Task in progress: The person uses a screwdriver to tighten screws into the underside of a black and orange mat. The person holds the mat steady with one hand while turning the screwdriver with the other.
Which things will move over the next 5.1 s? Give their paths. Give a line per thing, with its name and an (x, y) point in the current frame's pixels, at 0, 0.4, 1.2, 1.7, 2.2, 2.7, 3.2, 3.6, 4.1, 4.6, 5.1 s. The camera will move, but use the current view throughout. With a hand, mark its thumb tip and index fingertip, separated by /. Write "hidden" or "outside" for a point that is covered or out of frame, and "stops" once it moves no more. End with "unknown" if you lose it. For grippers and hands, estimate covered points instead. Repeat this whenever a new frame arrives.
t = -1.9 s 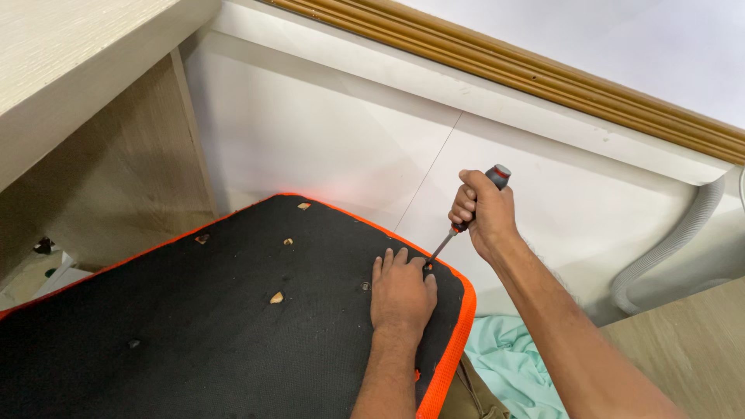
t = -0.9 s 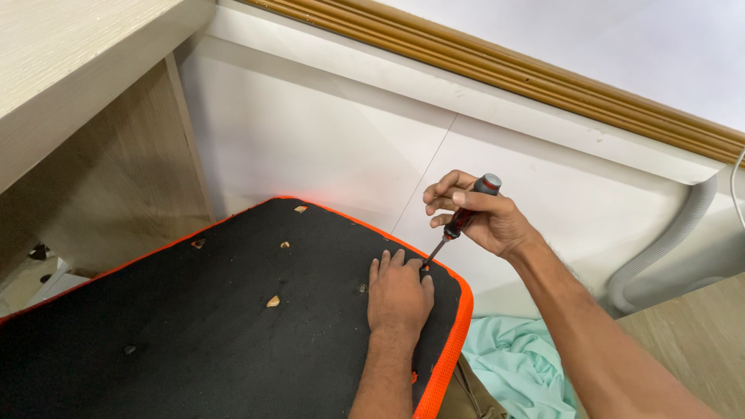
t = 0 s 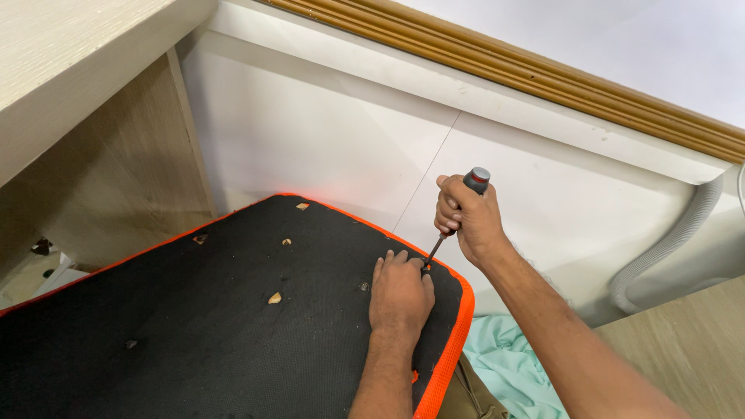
black and red screwdriver: (456, 215) (468, 216) (438, 208) (436, 210) (444, 209) (436, 213) (454, 215) (461, 220) (459, 213) (451, 211) (452, 213)
right hand: (443, 182)/(463, 205) (465, 178)/(475, 199) (433, 196)/(422, 176) (427, 203)/(426, 190) (438, 195)/(442, 187) (424, 206)/(435, 188) (441, 212)/(444, 195) (450, 176)/(468, 207) (455, 182)/(456, 189) (438, 203)/(449, 184) (439, 205)/(445, 196)

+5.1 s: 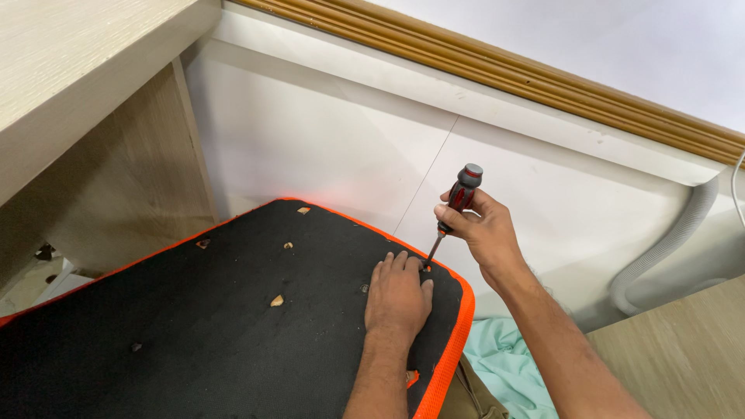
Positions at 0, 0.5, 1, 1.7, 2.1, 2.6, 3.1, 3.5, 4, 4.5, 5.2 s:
black and red screwdriver: (451, 215) (434, 204) (431, 203) (418, 211) (417, 213) (420, 213) (429, 211) stops
left hand: (429, 281)/(415, 259) (451, 193)/(437, 178) (449, 183)/(444, 166) (441, 207)/(417, 202) (431, 217)/(411, 178) (448, 211)/(423, 206) (447, 217)/(432, 206) (442, 213)/(438, 188) (444, 213)/(438, 189) (446, 207)/(440, 187) (445, 209)/(431, 184)
right hand: (438, 208)/(444, 199) (427, 251)/(428, 234) (432, 255)/(423, 258) (423, 252)/(415, 251) (423, 253)/(418, 249) (421, 254)/(419, 248) (423, 250)/(419, 252) (428, 252)/(422, 251) (426, 251)/(420, 248) (423, 250)/(417, 253) (425, 254)/(416, 253)

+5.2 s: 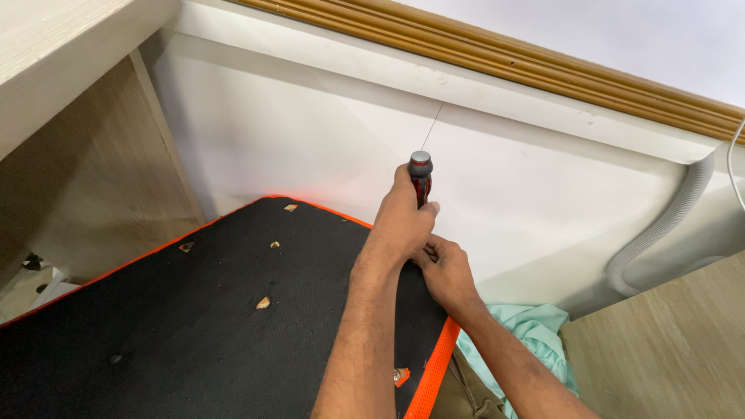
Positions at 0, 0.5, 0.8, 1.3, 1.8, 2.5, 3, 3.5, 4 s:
black and red screwdriver: (419, 203) (422, 203) (422, 202) (419, 203) (431, 203) (421, 203) (423, 195) (425, 196) (436, 197)
left hand: (432, 203)/(417, 178) (434, 202)/(420, 175) (435, 205)/(416, 188) (441, 199)/(416, 181) (436, 162)/(438, 184) (417, 148)/(438, 165) (418, 151)/(430, 169) (454, 161)/(424, 175) (432, 154)/(449, 175)

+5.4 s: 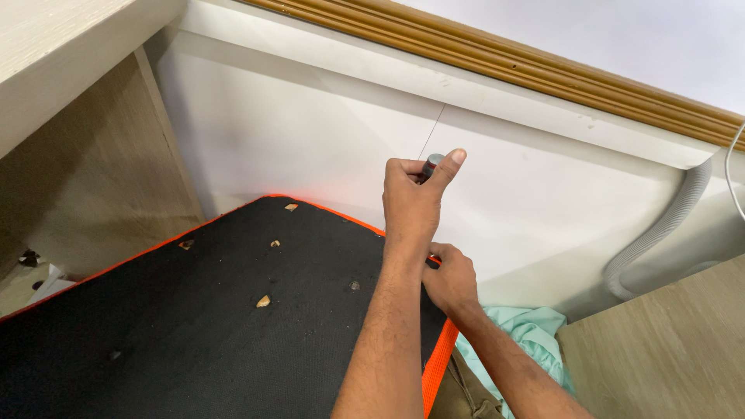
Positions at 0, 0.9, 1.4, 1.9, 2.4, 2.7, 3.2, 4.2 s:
black and red screwdriver: (428, 189) (434, 195) (464, 207) (530, 221) (505, 328) (491, 324) (551, 375) (538, 375)
black and orange seat mat: (227, 327) (229, 327) (228, 325) (228, 325) (226, 326) (230, 324) (258, 327) (267, 319)
left hand: (460, 152)/(430, 170) (462, 176)/(435, 174) (412, 220)/(387, 206) (225, 281)/(181, 257) (30, 331)/(21, 359) (32, 325)/(32, 361) (81, 296)/(60, 331) (486, 353)/(466, 315)
right hand: (413, 262)/(423, 254) (410, 259)/(426, 234) (462, 186)/(462, 172) (516, 176)/(518, 176) (453, 269)/(470, 293) (449, 266)/(470, 288) (503, 323)/(523, 334) (508, 356)/(491, 326)

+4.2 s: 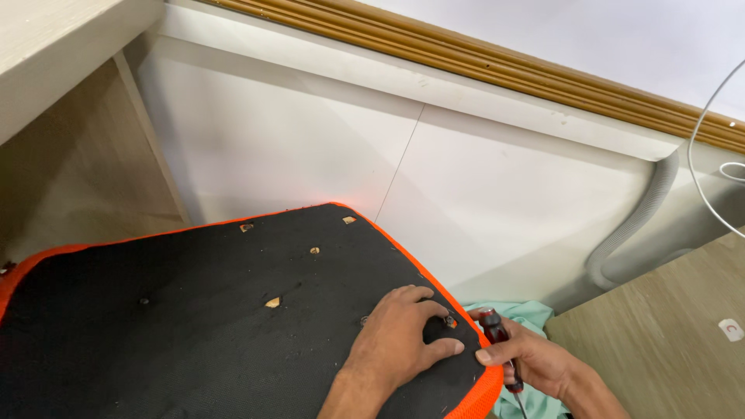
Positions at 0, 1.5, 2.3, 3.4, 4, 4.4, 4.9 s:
black and red screwdriver: (510, 368) (435, 222) (423, 219) (427, 218) stops
black and orange seat mat: (239, 328) (197, 336) stops
left hand: (456, 348)/(437, 313) (410, 287)/(399, 287) stops
right hand: (480, 351)/(465, 322) (437, 203)/(442, 179) (418, 205)/(426, 182) (415, 206)/(425, 184) (425, 209)/(426, 187) (430, 210)/(436, 185) (432, 208)/(432, 187)

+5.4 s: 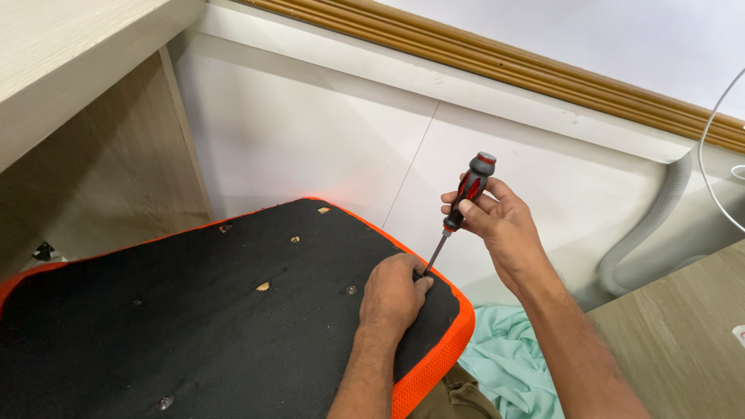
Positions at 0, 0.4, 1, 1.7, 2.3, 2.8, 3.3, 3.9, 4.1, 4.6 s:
right hand: (459, 203)/(462, 184) (457, 205)/(458, 185) (441, 210)/(450, 192) (450, 207)/(457, 186) (443, 206)/(450, 187) (447, 205)/(452, 183) (452, 206)/(456, 181) (443, 208)/(451, 189) stops

